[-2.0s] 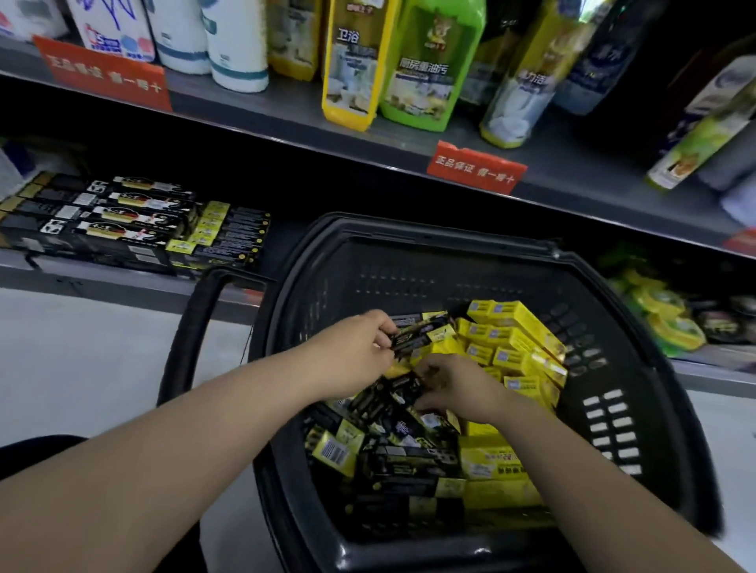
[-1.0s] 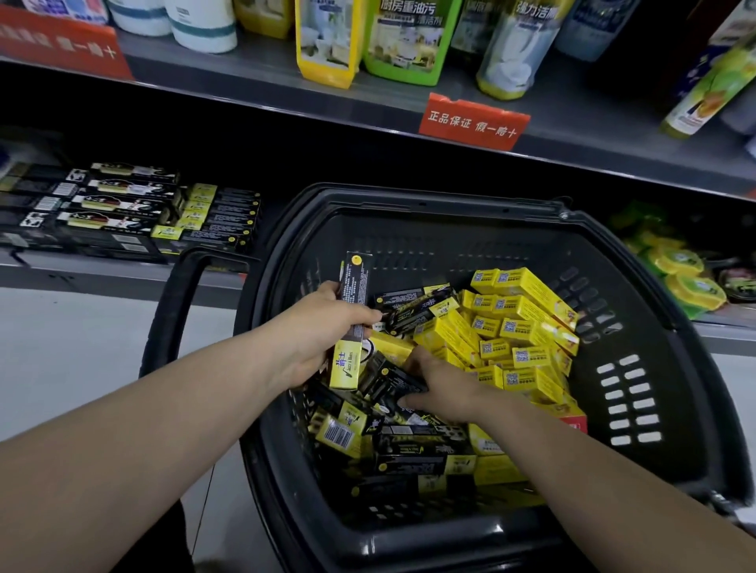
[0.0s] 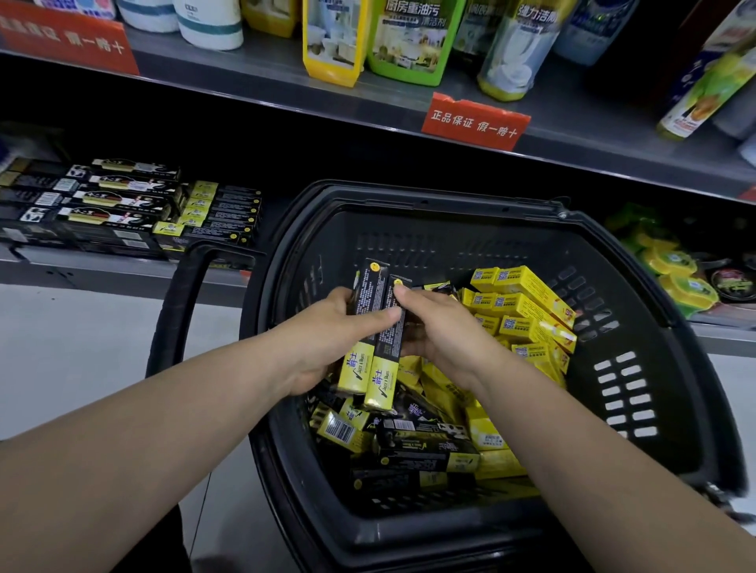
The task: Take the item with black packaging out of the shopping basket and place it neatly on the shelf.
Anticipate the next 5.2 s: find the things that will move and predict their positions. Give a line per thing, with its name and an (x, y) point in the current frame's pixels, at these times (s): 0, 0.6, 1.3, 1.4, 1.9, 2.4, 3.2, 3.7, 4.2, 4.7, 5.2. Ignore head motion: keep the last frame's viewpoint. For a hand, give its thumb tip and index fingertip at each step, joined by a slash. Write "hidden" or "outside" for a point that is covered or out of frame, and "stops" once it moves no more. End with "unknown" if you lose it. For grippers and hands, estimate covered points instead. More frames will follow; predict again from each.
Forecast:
black and yellow box: (364, 327) (346, 304) (344, 291) (335, 273) (233, 230) (50, 213) (92, 234) (85, 242) (93, 243) (88, 231) (109, 246)
black and yellow box: (387, 343) (372, 319) (373, 299) (365, 284) (270, 235) (89, 203) (116, 226) (110, 234) (115, 235) (111, 223) (130, 236)
black and yellow box: hidden (399, 389) (398, 306) (393, 290) (304, 235) (124, 192) (137, 219) (129, 225) (133, 227) (142, 210) (215, 194)
black and yellow box: hidden hidden hidden hidden (365, 303) (182, 179) (171, 208) (200, 190) hidden hidden hidden
left hand: (404, 316)/(379, 300) (390, 309)/(357, 282) (397, 308)/(362, 268) (390, 293)/(358, 252) (293, 237)/(266, 207) (106, 195)/(99, 185) (126, 216)/(101, 216) (119, 220)/(85, 226) (124, 220)/(90, 225) (116, 205)/(138, 210) (137, 224)/(125, 230)
right hand: (389, 287)/(371, 301) (397, 383)/(409, 364) (425, 263)/(406, 278) (380, 320)/(370, 328) (358, 315)/(379, 310) (187, 196)/(163, 181) (196, 199)/(152, 182) (213, 206)/(240, 194) (214, 255)/(209, 215) (158, 213)/(104, 181) (238, 204)/(243, 191)

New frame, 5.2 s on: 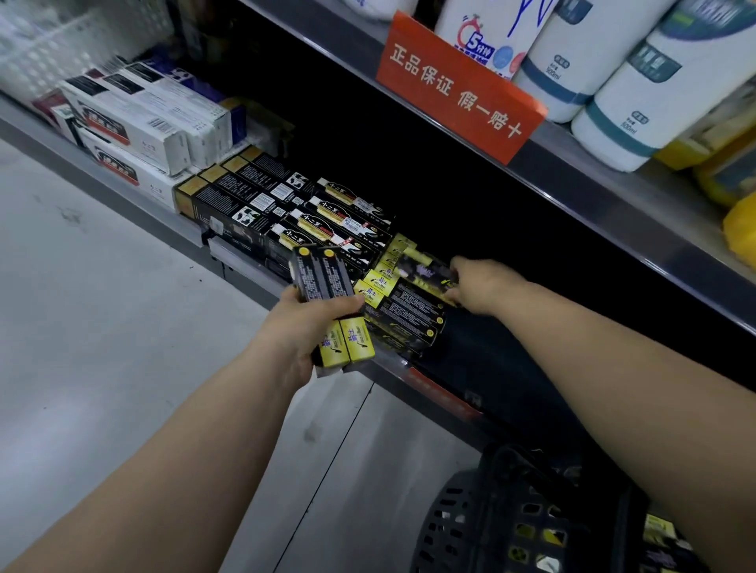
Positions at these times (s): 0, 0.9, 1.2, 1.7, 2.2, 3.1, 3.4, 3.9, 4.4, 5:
black and yellow box: (319, 307) (343, 312) (331, 308) (352, 302) (452, 239) hidden hidden hidden hidden hidden
black and yellow box: (345, 305) (383, 312) (445, 239) hidden hidden hidden hidden hidden hidden hidden
left hand: (366, 302)/(337, 289) (388, 286)/(382, 299) (341, 279)/(339, 295) (362, 294)/(358, 296) (368, 297)/(372, 311) (542, 365)/(556, 351) outside outside outside outside
right hand: (445, 292)/(452, 276) (392, 319)/(382, 261) (454, 269)/(469, 257) (426, 293)/(410, 239) (465, 258)/(473, 239) (550, 324)/(537, 309) (671, 504)/(678, 514) outside/(579, 557) outside outside

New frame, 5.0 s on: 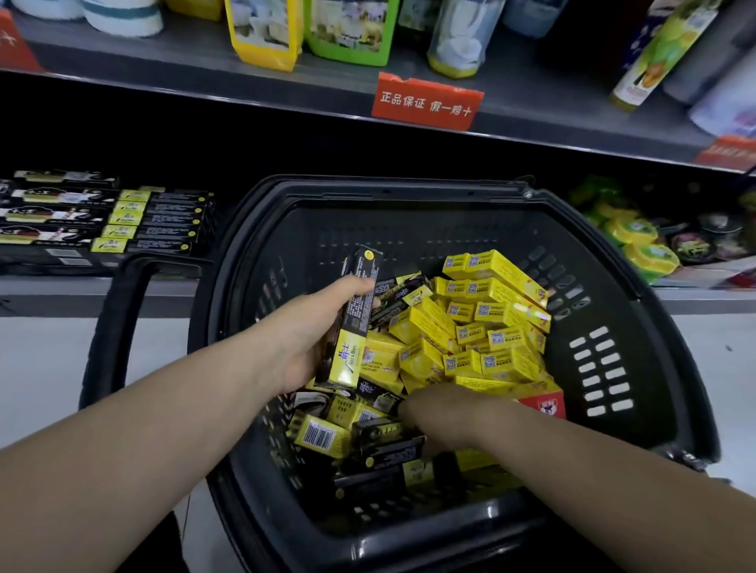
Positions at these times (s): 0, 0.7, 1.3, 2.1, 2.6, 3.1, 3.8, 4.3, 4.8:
black and yellow box: (353, 319) (343, 311) (327, 314) (325, 309) (314, 289) (89, 209) outside (13, 264) (60, 255)
black and yellow box: hidden (371, 301) (353, 312) (352, 308) (343, 286) (132, 197) (20, 236) (38, 248) (78, 238)
black and yellow box: hidden (393, 432) (371, 443) (376, 314) (367, 290) (130, 184) (6, 219) (26, 233) (68, 221)
black and yellow box: hidden hidden hidden (393, 433) (375, 384) (204, 208) (49, 203) (72, 193) (122, 151)
left hand: (379, 285)/(388, 312) (377, 282)/(367, 290) (367, 301)/(343, 290) (376, 315)/(348, 292) (367, 289)/(337, 268) (154, 195)/(155, 189) (33, 221)/(6, 227) (48, 233)/(19, 241) (82, 220)/(59, 234)
right hand: (424, 455)/(405, 417) (360, 324)/(380, 315) (378, 489)/(370, 464) (391, 331)/(377, 345) (383, 390)/(393, 367) (215, 180)/(202, 191) (76, 163)/(71, 161) (151, 195)/(139, 164) (158, 144)/(161, 134)

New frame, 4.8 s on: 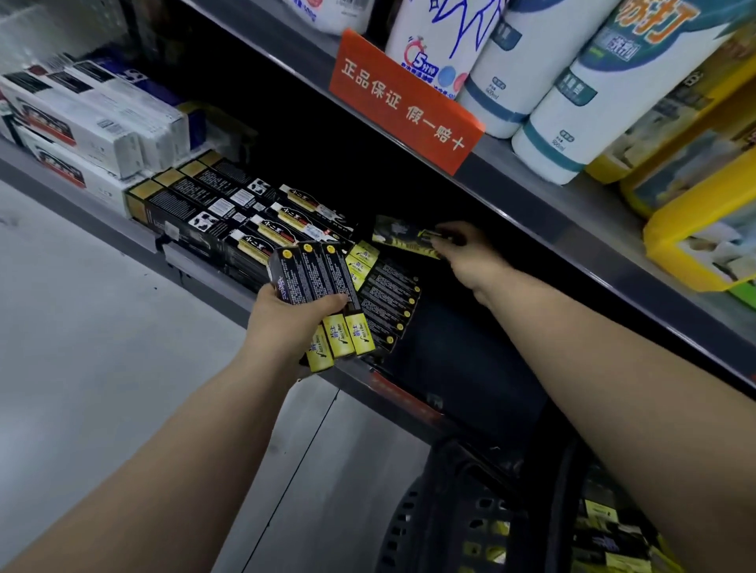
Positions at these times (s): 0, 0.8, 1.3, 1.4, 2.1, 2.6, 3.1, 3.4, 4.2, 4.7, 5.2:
black and yellow box: (301, 310) (317, 309) (307, 309) (305, 311) (323, 320) (321, 310) (283, 312) (282, 307) (392, 259) hidden hidden
black and yellow box: (326, 301) (340, 299) (333, 296) (331, 299) (345, 310) (354, 308) (351, 298) (347, 298) (360, 304) stops
black and yellow box: (348, 300) (367, 294) (397, 241) (416, 223) hidden hidden hidden hidden hidden hidden hidden
left hand: (347, 293)/(307, 283) (359, 289)/(340, 289) (350, 284)/(339, 287) (345, 287)/(327, 287) (355, 309)/(339, 305) (364, 301)/(357, 307) (294, 278)/(291, 294) (292, 284)/(287, 294) (313, 312)/(323, 316) (364, 344)/(364, 324) (488, 378)/(509, 366)
right hand: (431, 236)/(433, 224) (386, 291)/(325, 235) (398, 277)/(400, 245) (415, 253)/(436, 218) (407, 267)/(396, 236) (368, 314)/(336, 257) (357, 319)/(376, 288) (352, 326)/(367, 291) (401, 281)/(418, 269) (375, 337)/(380, 280) (551, 416)/(560, 401)

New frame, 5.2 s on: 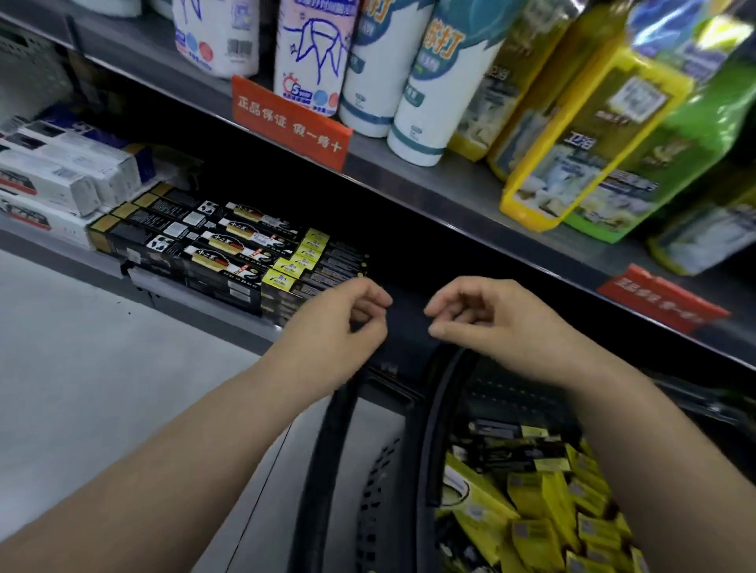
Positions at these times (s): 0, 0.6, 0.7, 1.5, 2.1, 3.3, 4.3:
black and yellow box: hidden hidden hidden (506, 457) (497, 449) (493, 430) (514, 413)
black and yellow box: hidden hidden hidden (505, 442) (530, 444) (518, 448) (541, 437)
black and yellow box: hidden hidden hidden hidden hidden (541, 447) (569, 466)
black and yellow box: hidden outside outside outside outside outside (461, 548)
left hand: (380, 317)/(395, 305) (546, 495)/(554, 489) (550, 512)/(558, 507) (527, 452)/(522, 454) (519, 442)/(510, 439) (534, 436)/(489, 400) (593, 477)/(509, 384)
right hand: (422, 333)/(425, 321) (482, 457)/(493, 424) (515, 449)/(527, 422) (540, 450)/(534, 423) (524, 453)/(558, 454) (548, 478)/(568, 470) (453, 547)/(456, 505)

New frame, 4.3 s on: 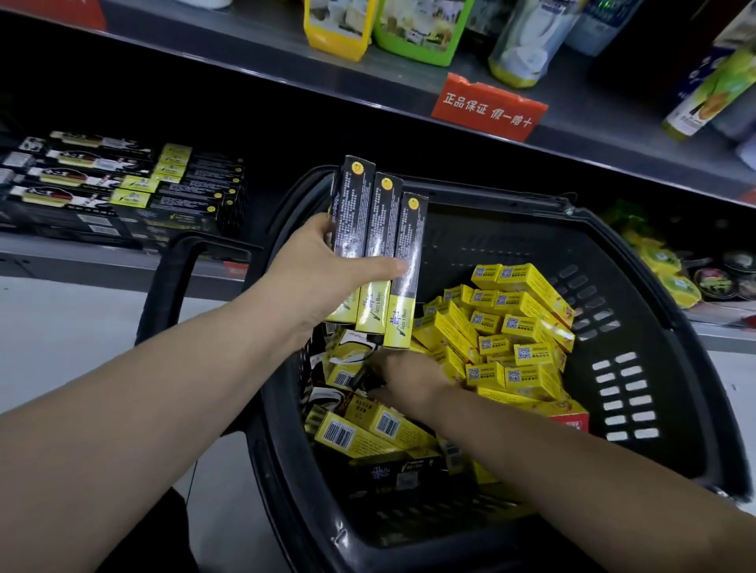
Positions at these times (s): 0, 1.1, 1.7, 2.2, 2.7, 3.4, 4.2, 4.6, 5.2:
black and yellow box: (351, 239) (332, 246) (91, 194) outside (78, 218) (65, 209) (71, 198) (95, 213) (70, 194)
black and yellow box: (379, 253) (362, 261) (145, 198) (32, 205) (104, 210) (92, 199) (97, 189) (118, 202) (118, 189)
black and yellow box: (406, 271) (390, 281) (197, 206) (70, 202) (130, 207) (126, 193) (142, 150) (184, 155) hidden
black and yellow box: (372, 384) (372, 381) (285, 209) (178, 152) (179, 170) hidden hidden hidden hidden
left hand: (411, 264)/(355, 221) (392, 273)/(336, 220) (174, 204)/(188, 200) (52, 191)/(22, 198) (120, 201)/(86, 205) (102, 183)/(100, 191) (94, 174)/(125, 182) (121, 185)/(125, 194) (105, 170)/(124, 183)
right hand: (367, 386)/(369, 356) (373, 391)/(368, 359) (234, 135)/(257, 157) (167, 94)/(210, 135) (180, 154)/(222, 174) (149, 192)/(91, 132) (162, 176)/(153, 131) (202, 163)/(194, 145) (137, 196)/(72, 157)

